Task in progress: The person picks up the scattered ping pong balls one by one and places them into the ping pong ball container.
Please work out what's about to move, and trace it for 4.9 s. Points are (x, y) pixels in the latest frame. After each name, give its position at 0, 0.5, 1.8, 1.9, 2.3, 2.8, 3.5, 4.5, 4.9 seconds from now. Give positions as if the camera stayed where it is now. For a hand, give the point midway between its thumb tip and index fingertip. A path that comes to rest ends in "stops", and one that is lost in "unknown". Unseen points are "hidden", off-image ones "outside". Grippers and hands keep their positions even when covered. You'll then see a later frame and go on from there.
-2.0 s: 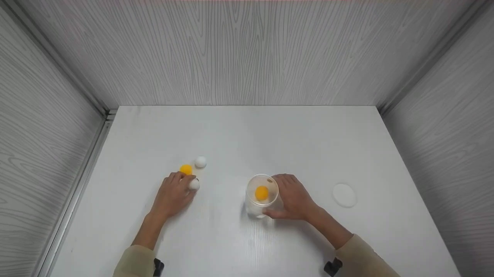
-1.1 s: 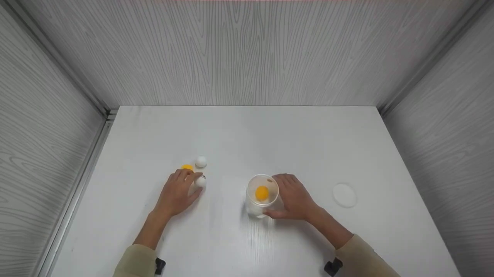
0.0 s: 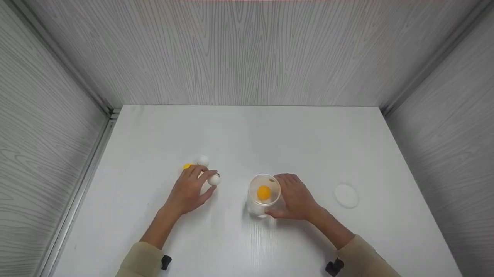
white ping pong ball: (214, 179) (220, 178) (244, 185) (246, 186) (253, 186) (259, 187) (263, 186) (266, 201) (266, 201)
left hand: (212, 176) (218, 174) (242, 182) (244, 183) (250, 183) (256, 183) (260, 182) stops

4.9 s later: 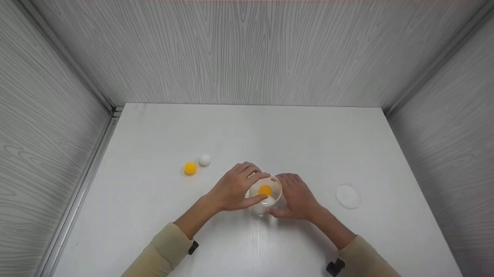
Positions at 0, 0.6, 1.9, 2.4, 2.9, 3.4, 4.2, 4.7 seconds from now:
left hand: (265, 182) (256, 181) (232, 171) (220, 167) (208, 164) (200, 163) (195, 162) (194, 163)

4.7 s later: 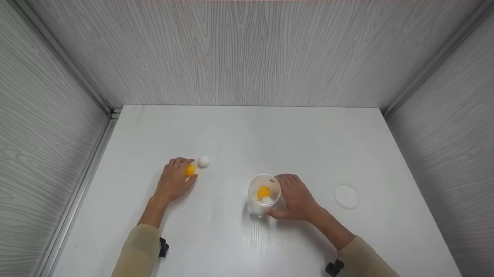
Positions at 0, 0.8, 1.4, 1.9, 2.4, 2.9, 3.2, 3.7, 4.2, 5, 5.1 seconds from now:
orange ping pong ball: (189, 170) (187, 174) (187, 171) (191, 168) (196, 166) (203, 166) (207, 166) (216, 168) (226, 172) (239, 176) (242, 177)
left hand: (192, 164) (188, 169) (188, 166) (192, 164) (197, 162) (204, 162) (209, 162) (218, 165) (228, 169) (241, 172) (243, 173)

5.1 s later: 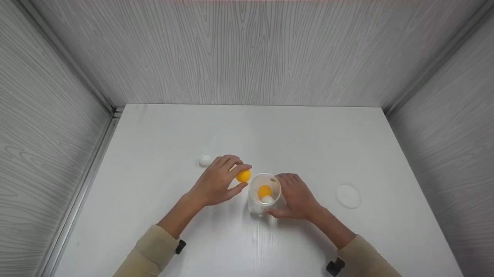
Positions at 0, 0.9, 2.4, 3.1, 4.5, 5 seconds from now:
orange ping pong ball: (243, 175) (255, 183) (256, 195) stops
left hand: (245, 172) (257, 179) (258, 180) (248, 173) (225, 160) (216, 156)

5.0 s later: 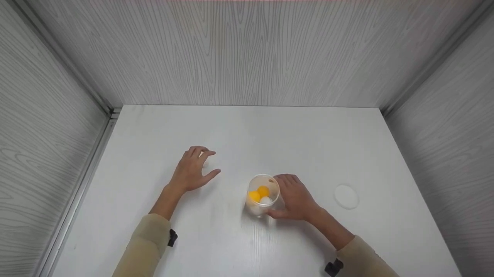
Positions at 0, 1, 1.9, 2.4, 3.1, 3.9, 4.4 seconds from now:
white ping pong ball: (205, 163) (205, 163) (204, 161) (203, 163) (206, 162) (214, 163) (221, 165)
left hand: (214, 157) (206, 156) (205, 156) (203, 158) (206, 158) (214, 159) (222, 161)

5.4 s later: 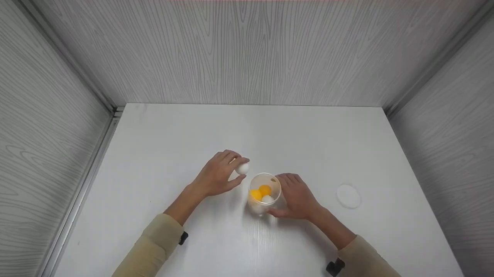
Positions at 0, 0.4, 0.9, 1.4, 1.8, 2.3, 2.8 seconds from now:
white ping pong ball: (242, 168) (248, 169) (256, 171) (263, 178) (265, 182) (266, 183) (265, 189)
left hand: (243, 164) (249, 165) (258, 168) (264, 176) (267, 179) stops

